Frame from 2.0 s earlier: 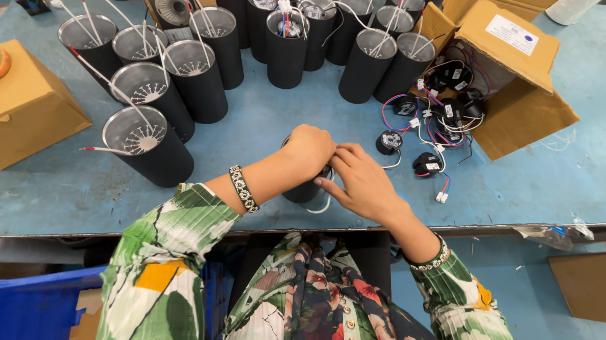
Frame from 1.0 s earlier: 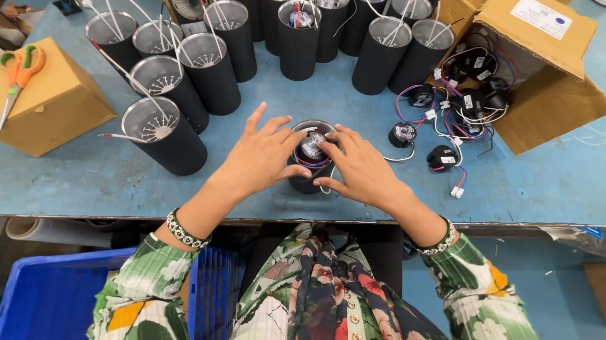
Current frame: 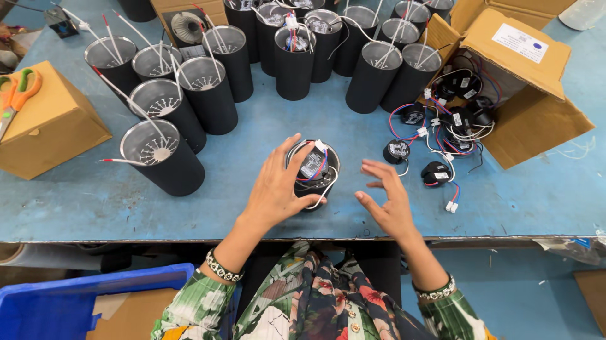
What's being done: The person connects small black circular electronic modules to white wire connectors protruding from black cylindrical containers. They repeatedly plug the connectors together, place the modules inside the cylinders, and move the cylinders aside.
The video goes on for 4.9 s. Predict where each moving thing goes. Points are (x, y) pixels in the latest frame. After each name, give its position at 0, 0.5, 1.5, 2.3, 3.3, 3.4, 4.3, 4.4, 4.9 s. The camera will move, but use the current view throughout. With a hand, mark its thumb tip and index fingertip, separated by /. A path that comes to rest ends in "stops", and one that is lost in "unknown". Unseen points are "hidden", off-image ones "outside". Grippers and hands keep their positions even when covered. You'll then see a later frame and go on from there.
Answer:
black cylindrical container: (312, 177) (322, 174) (313, 178) (313, 176) (314, 177) (315, 177) (314, 173) (315, 173) (336, 97)
round black wired module: (312, 163) (327, 164) (320, 165) (321, 164) (321, 169) (322, 168) (318, 169) (319, 169) (344, 92)
left hand: (324, 202)/(310, 143) (322, 170)/(334, 151) (316, 177)/(330, 151) (312, 180)/(322, 153) (326, 178)/(322, 158) (329, 184)/(321, 156) (330, 203)/(322, 151) (327, 197)/(323, 150) (345, 112)/(341, 79)
right hand: (357, 195)/(363, 166) (369, 204)/(370, 195) (366, 207)/(368, 200) stops

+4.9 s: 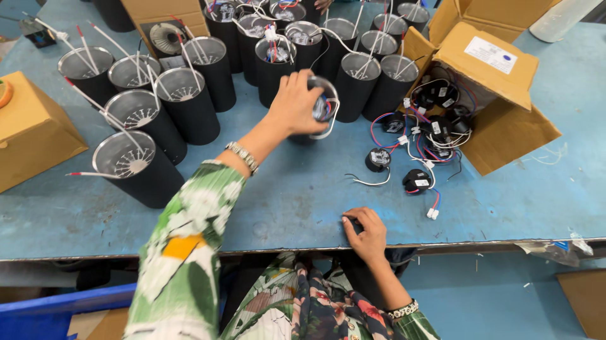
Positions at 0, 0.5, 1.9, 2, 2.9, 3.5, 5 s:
black cylindrical container: (312, 111) (322, 85) (313, 88) stops
round black wired module: (320, 107) hidden (316, 71) stops
black cylindrical container: (188, 106) (188, 106) (195, 105) (201, 101) (291, 184) stops
round black wired module: (416, 181) (416, 181) (416, 181) (416, 181) (416, 181) (406, 191) (352, 216)
left hand: (323, 125)/(319, 94) (335, 84)/(317, 58) (208, 100)/(203, 96) (210, 105)/(208, 99) (286, 202)/(289, 176) (330, 174)/(330, 169) (330, 197)/(327, 193)
right hand: (345, 218)/(347, 215) (347, 220)/(349, 214) (348, 218)/(350, 216) (348, 218)/(350, 216) (447, 223)/(439, 210) (368, 222)/(368, 214) (344, 210)/(345, 201)

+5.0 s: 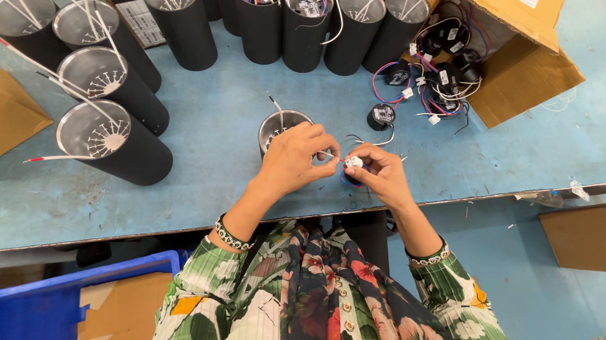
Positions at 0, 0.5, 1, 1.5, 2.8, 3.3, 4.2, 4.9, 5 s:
round black wired module: (355, 176) (362, 172) (361, 170) (348, 180) (348, 162) (351, 157) hidden (353, 158) (353, 158)
left hand: (335, 159)/(331, 155) (334, 164)/(330, 157) (335, 165)/(330, 157) (251, 102)/(248, 96) (322, 149)/(318, 143) (322, 150)/(317, 142) (324, 144)/(316, 137) (288, 194)/(252, 134) (286, 187)/(247, 132)
right hand: (348, 171)/(349, 161) (343, 171)/(348, 162) (341, 168)/(346, 162) (356, 156)/(350, 149) (340, 150)/(337, 142) (338, 151)/(338, 142) (329, 142)/(331, 137) (402, 172)/(400, 168) (388, 169)/(389, 163)

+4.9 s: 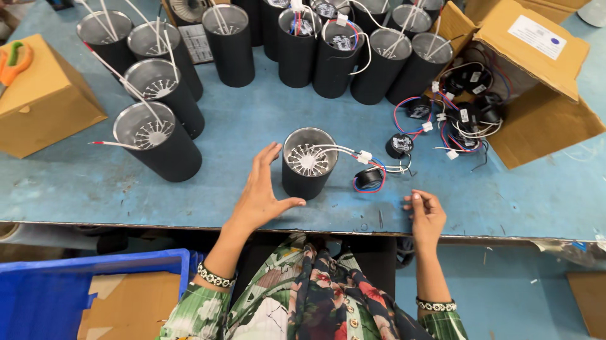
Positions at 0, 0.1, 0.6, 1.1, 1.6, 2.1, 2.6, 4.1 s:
round black wired module: (368, 178) (368, 178) (368, 178) (362, 170) (416, 191) (442, 184) (363, 187) (312, 136)
left hand: (303, 203)/(275, 144) (303, 196)/(272, 142) (276, 190)/(272, 175) (347, 259)/(349, 250) (398, 179)/(420, 154) (393, 195)/(383, 182) (378, 189)/(380, 176) (320, 158)/(323, 103)
right hand: (415, 193)/(413, 189) (401, 189)/(402, 183) (384, 177)/(386, 170) (368, 185)/(360, 163) (437, 191)/(412, 165) (479, 176)/(430, 174) (374, 155)/(356, 162) (325, 156)/(328, 112)

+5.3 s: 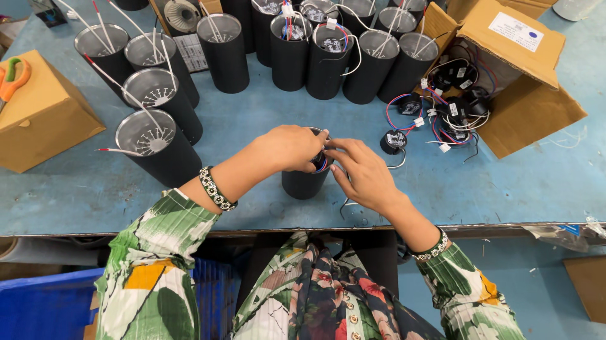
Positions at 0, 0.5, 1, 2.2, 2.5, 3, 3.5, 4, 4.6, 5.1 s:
black cylindrical container: (305, 167) (303, 165) (305, 166) (306, 166) (308, 162) (306, 159) (307, 159) (294, 115) (304, 79) (304, 79)
round black wired module: (319, 159) (309, 154) (311, 155) (315, 157) (314, 151) (308, 151) (306, 152) (294, 103) (307, 62) (307, 62)
black cylindrical container: (223, 53) (223, 53) (223, 53) (223, 53) (223, 53) (223, 53) (223, 53) (223, 53) (223, 53) (253, 84)
left hand: (310, 169)/(324, 132) (300, 162)/(298, 142) (309, 172)/(299, 141) (328, 188)/(322, 147) (320, 184)/(317, 138) (302, 188)/(295, 163) (308, 182)/(301, 122) (306, 123)/(284, 80) (270, 46)/(244, 19) (248, 91)/(245, 84)
right hand: (333, 169)/(327, 152) (319, 177)/(326, 154) (317, 186)/(325, 149) (356, 191)/(354, 187) (355, 189)/(355, 185) (356, 189)/(355, 185) (355, 190)/(355, 186) (355, 187)/(355, 185) (357, 187)/(358, 186) (360, 187)/(360, 185)

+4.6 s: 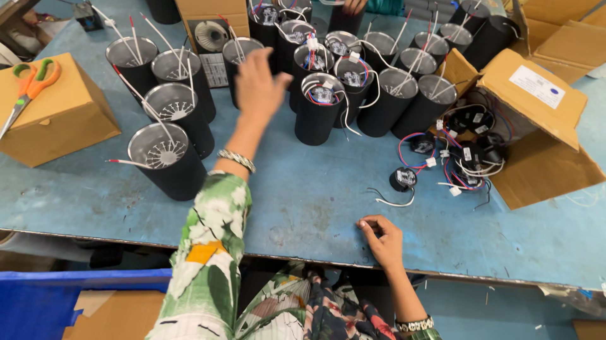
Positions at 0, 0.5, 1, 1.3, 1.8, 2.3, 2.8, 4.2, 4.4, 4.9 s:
black cylindrical container: (243, 72) (271, 116) (316, 211) (315, 215) (312, 210) (310, 213) (309, 211) (307, 213) (303, 213) (302, 216)
round black wired module: (402, 178) (402, 178) (402, 178) (401, 176) (422, 234) (369, 237) (357, 259) (456, 242) (452, 239) (447, 236)
round black wired module: (421, 143) (421, 143) (421, 143) (421, 143) (418, 161) (408, 172) (387, 187) (381, 191) stops
left hand: (288, 79)/(267, 53) (263, 121)/(261, 115) (297, 238)/(303, 224) (311, 252)/(306, 232) (306, 242)/(304, 228) (306, 244)/(304, 229) (305, 244)/(303, 229) (305, 242)/(304, 231) (303, 244)/(301, 231) (260, 215)/(266, 201)
right hand: (362, 223)/(363, 221) (364, 224)/(365, 221) (403, 203)/(410, 197) (389, 175)/(410, 166) (421, 247)/(418, 226) (365, 247)/(363, 234) (357, 272)/(351, 260) (387, 210)/(385, 189) (388, 211)/(388, 194) (497, 171)/(488, 164)

